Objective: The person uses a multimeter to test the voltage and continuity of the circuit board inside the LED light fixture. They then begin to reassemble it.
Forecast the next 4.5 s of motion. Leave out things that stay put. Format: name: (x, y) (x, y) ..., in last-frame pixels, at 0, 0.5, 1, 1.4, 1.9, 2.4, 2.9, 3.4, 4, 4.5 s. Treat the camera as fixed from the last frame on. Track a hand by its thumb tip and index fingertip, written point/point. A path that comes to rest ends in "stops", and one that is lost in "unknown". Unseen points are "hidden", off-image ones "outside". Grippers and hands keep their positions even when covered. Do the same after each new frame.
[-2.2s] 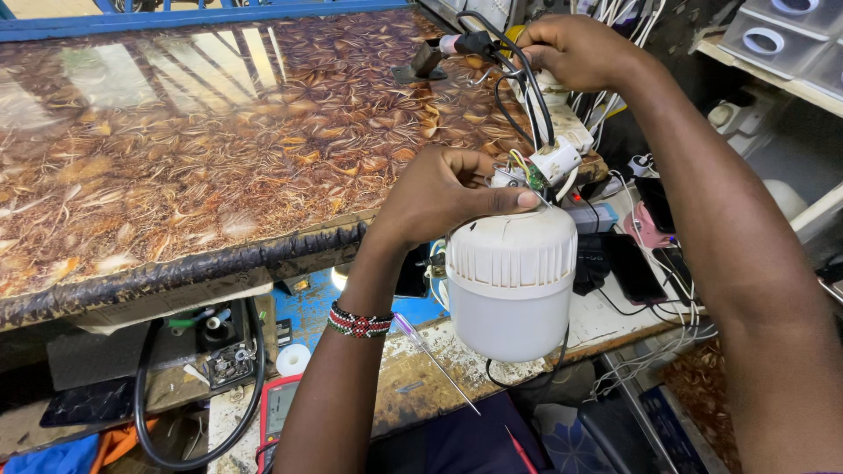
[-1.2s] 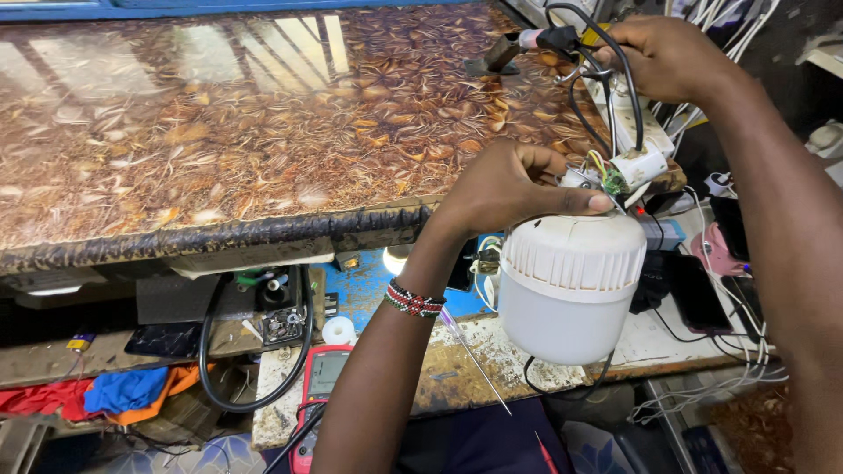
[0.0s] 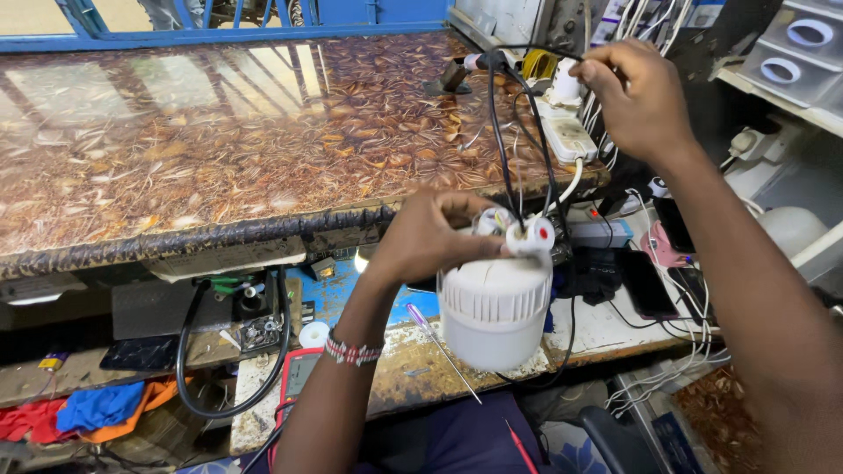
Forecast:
large white LED bulb: (495, 307) (408, 469) outside outside outside outside outside outside (421, 464) (420, 472)
small white socket with circuit board and wires: (531, 237) outside (408, 466) (410, 456) (412, 431) (447, 413) (446, 414) (445, 413) (447, 418) (447, 421)
left hand: (509, 260)/(505, 230) (432, 463)/(415, 426) (406, 448)/(390, 424) (409, 447)/(390, 415) (412, 448)/(405, 397) (425, 456)/(422, 410) (435, 442)/(430, 440) (435, 441)/(430, 440) (435, 441)/(416, 416) (435, 439)/(427, 413)
right hand: (587, 70)/(579, 80) (511, 373)/(499, 372) (445, 448)/(439, 413) (465, 429)/(454, 403) (422, 459)/(410, 417) (453, 435)/(452, 404) (454, 433)/(447, 405) (456, 430)/(447, 402) (463, 426)/(445, 409) (461, 427)/(440, 417)

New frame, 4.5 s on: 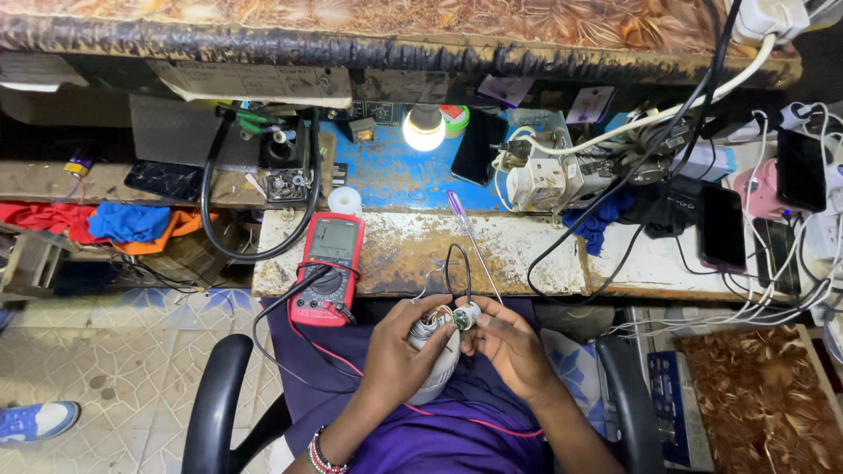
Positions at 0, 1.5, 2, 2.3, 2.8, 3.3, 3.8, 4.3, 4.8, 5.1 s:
left hand: (454, 333)/(451, 306) (456, 337)/(445, 328) (459, 342)/(454, 323) (458, 340)/(453, 321) (458, 334)/(452, 318) (457, 335)/(448, 322) (457, 335)/(450, 324) (455, 333)/(444, 320) (457, 333)/(446, 318) (454, 330)/(442, 326)
right hand: (480, 326)/(458, 311) (477, 324)/(456, 310) (478, 321)/(460, 310) (481, 320)/(466, 304) (471, 326)/(466, 306) (475, 320)/(460, 318) (474, 321)/(460, 319) (474, 322)/(463, 318) (468, 321)/(467, 312) (462, 331)/(462, 326)

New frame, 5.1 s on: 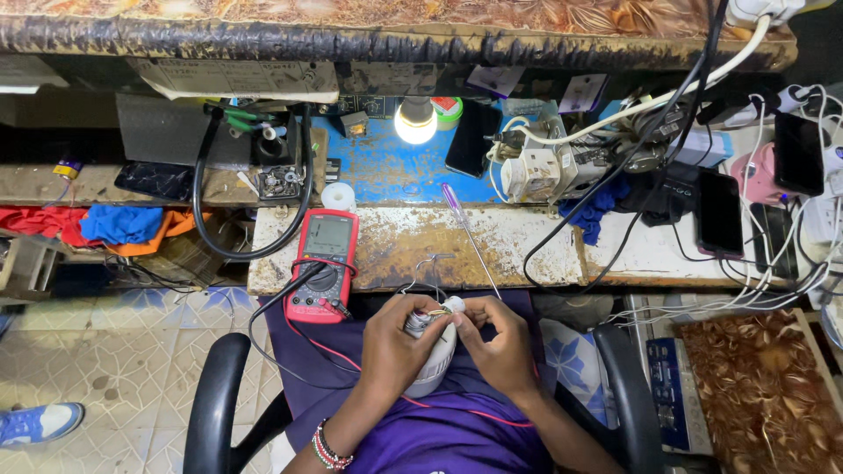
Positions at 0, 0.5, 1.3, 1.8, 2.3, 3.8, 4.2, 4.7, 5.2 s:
large white LED bulb: (428, 352) (427, 352) (422, 351) (412, 344) (405, 360) (386, 343) (384, 343) (388, 354) (386, 341)
small white socket with circuit board and wires: (453, 307) (453, 306) (441, 296) (429, 283) (417, 298) (394, 292) (391, 293) (388, 299) (389, 286)
left hand: (450, 324)/(438, 320) (451, 329)/(434, 319) (446, 319)/(429, 290) (427, 314)/(406, 296) (397, 305)/(379, 306) (342, 292)/(351, 275) (365, 296)/(381, 313) (385, 314)/(396, 293) (389, 309)/(388, 290)
right hand: (458, 324)/(459, 319) (468, 314)/(458, 313) (448, 316)/(440, 292) (439, 297)/(429, 281) (429, 310)/(414, 295) (406, 299)/(393, 291) (402, 300)/(388, 292) (405, 302)/(395, 296) (390, 344)/(395, 299)

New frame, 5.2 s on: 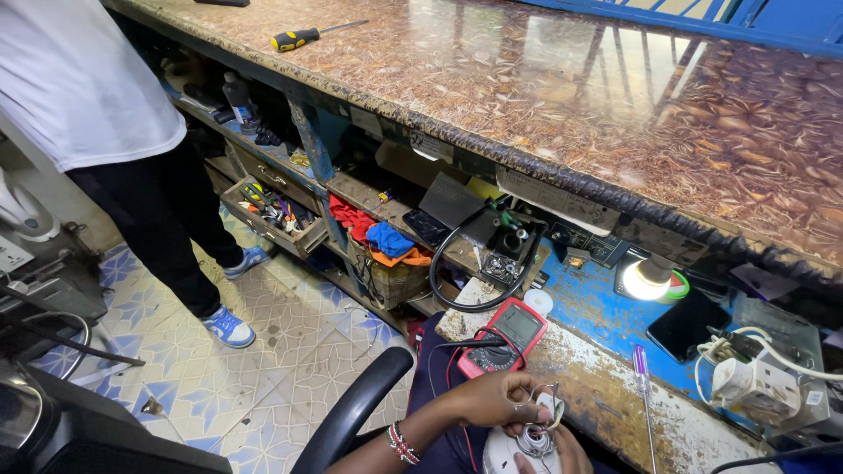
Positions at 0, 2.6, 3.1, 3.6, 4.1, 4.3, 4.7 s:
large white LED bulb: (520, 453) outside outside stops
small white socket with circuit board and wires: (549, 407) (584, 442) stops
left hand: (548, 423)/(551, 408) (592, 459)/(601, 449) (576, 460)/(599, 435) (571, 464)/(590, 442) (567, 468)/(586, 443) (569, 469)/(588, 443) (573, 456)/(588, 445)
right hand: (517, 461)/(543, 424) (596, 473)/outside (591, 471)/outside (587, 472)/(586, 473) (584, 472)/(594, 470) stops

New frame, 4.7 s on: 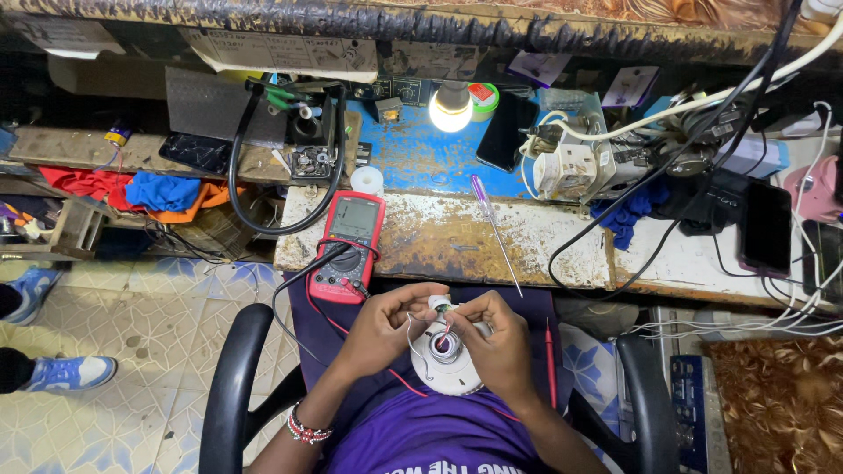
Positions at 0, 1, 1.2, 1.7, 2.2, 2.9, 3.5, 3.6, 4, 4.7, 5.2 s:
large white LED bulb: (449, 358) (446, 357) (445, 356) (446, 351) (452, 339) (448, 349) (450, 355) stops
right hand: (451, 322)/(459, 321) (420, 412)/(427, 330) (440, 367)/(432, 355) (472, 349)/(465, 323) (414, 393)/(411, 385) (458, 358)/(449, 339) (450, 329)/(456, 320) (452, 327)/(456, 325) (456, 325)/(457, 325) (461, 321)/(459, 317) (464, 320)/(470, 321)

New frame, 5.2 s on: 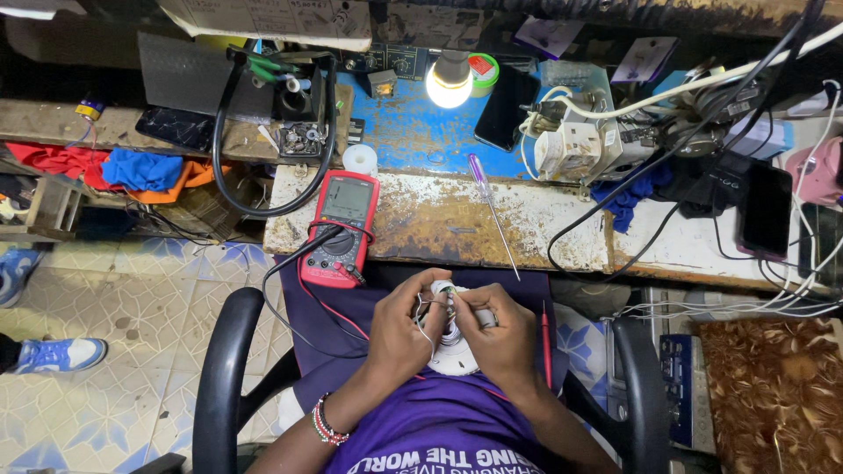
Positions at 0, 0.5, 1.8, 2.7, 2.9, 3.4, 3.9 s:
left hand: (443, 303)/(450, 285) (441, 305)/(451, 284) (441, 309)/(439, 276) (443, 310)/(450, 284) (439, 305)/(452, 276) (437, 296)/(446, 266) (437, 303)/(442, 276)
right hand: (459, 306)/(465, 307) (456, 314)/(460, 303) (459, 299)/(460, 303) (459, 310)/(460, 309) (460, 310)/(463, 307) (445, 311)/(453, 299) (448, 302)/(443, 289)

